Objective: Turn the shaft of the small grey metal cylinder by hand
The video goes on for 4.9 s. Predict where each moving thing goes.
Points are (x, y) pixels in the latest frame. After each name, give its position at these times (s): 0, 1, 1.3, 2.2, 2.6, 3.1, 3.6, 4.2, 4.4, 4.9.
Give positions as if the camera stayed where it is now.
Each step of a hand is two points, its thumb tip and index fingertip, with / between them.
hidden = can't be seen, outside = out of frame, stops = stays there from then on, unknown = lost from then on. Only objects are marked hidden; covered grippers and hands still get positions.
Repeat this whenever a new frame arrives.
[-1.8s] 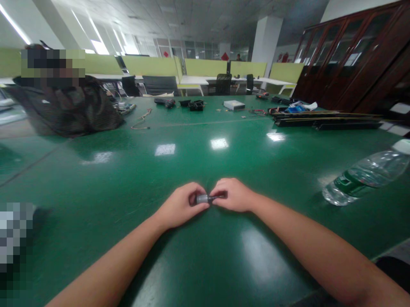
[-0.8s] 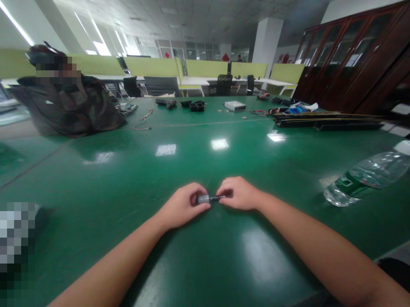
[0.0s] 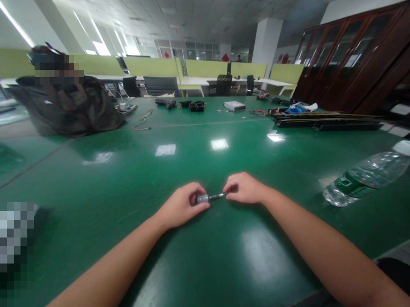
right hand: (228, 197)/(224, 195) (213, 202)/(209, 199) (213, 203)/(209, 199) (217, 202)/(213, 200) (225, 199)/(222, 197) (215, 202)/(212, 197) (212, 202)/(208, 198) (214, 202)/(209, 199) (215, 201)/(210, 199) (218, 201)/(214, 199)

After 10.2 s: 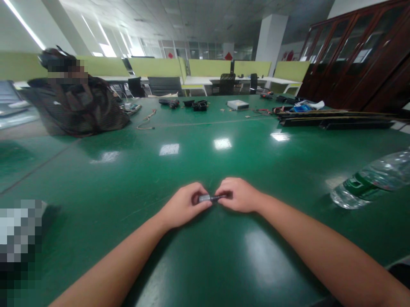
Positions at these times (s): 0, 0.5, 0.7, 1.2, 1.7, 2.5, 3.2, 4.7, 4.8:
right hand: (220, 201)/(216, 199) (229, 196)/(226, 196) (233, 192)/(230, 190) (213, 204)/(210, 201) (215, 203)/(210, 201) (219, 203)/(213, 201) (227, 199)/(222, 198) (214, 203)/(210, 200) (214, 203)/(210, 200)

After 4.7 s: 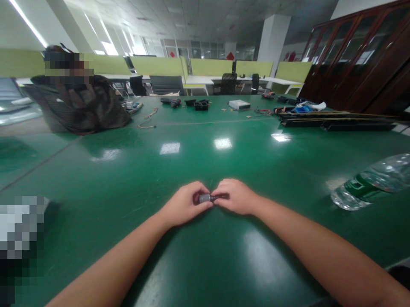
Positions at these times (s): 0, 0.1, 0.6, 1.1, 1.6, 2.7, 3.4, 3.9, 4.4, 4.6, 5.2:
right hand: (215, 202)/(211, 199) (215, 202)/(210, 199) (217, 201)/(212, 199) (219, 201)/(214, 199) (222, 200)/(217, 198) (230, 195)/(226, 194) (230, 195)/(226, 194) (232, 197)/(227, 195) (217, 202)/(213, 198) stops

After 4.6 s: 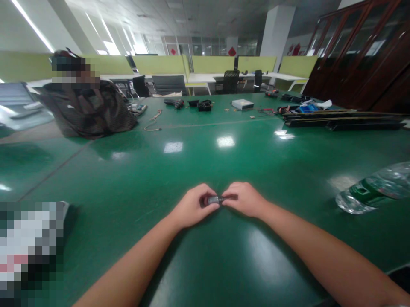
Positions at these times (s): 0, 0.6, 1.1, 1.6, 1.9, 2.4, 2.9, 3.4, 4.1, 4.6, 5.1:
right hand: (222, 203)/(221, 201) (224, 204)/(222, 201) (225, 204)/(222, 202) (226, 204)/(223, 201) (227, 203)/(224, 201) (229, 202)/(225, 200) (240, 196)/(238, 194) (237, 200)/(236, 197) (225, 203)/(223, 201) stops

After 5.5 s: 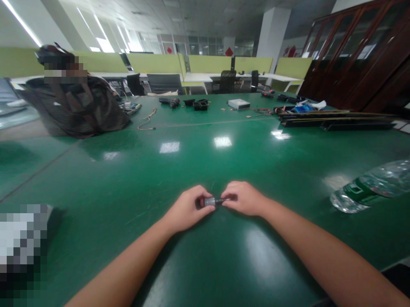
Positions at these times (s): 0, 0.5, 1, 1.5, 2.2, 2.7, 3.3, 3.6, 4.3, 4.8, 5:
right hand: (224, 204)/(222, 202) (226, 203)/(224, 201) (228, 201)/(227, 200) (240, 195)/(236, 194) (222, 203)/(220, 201) (222, 204)/(220, 201) (224, 203)/(222, 202) (225, 203)/(223, 201) (232, 201)/(230, 199) (229, 201)/(228, 198) (220, 204)/(219, 200)

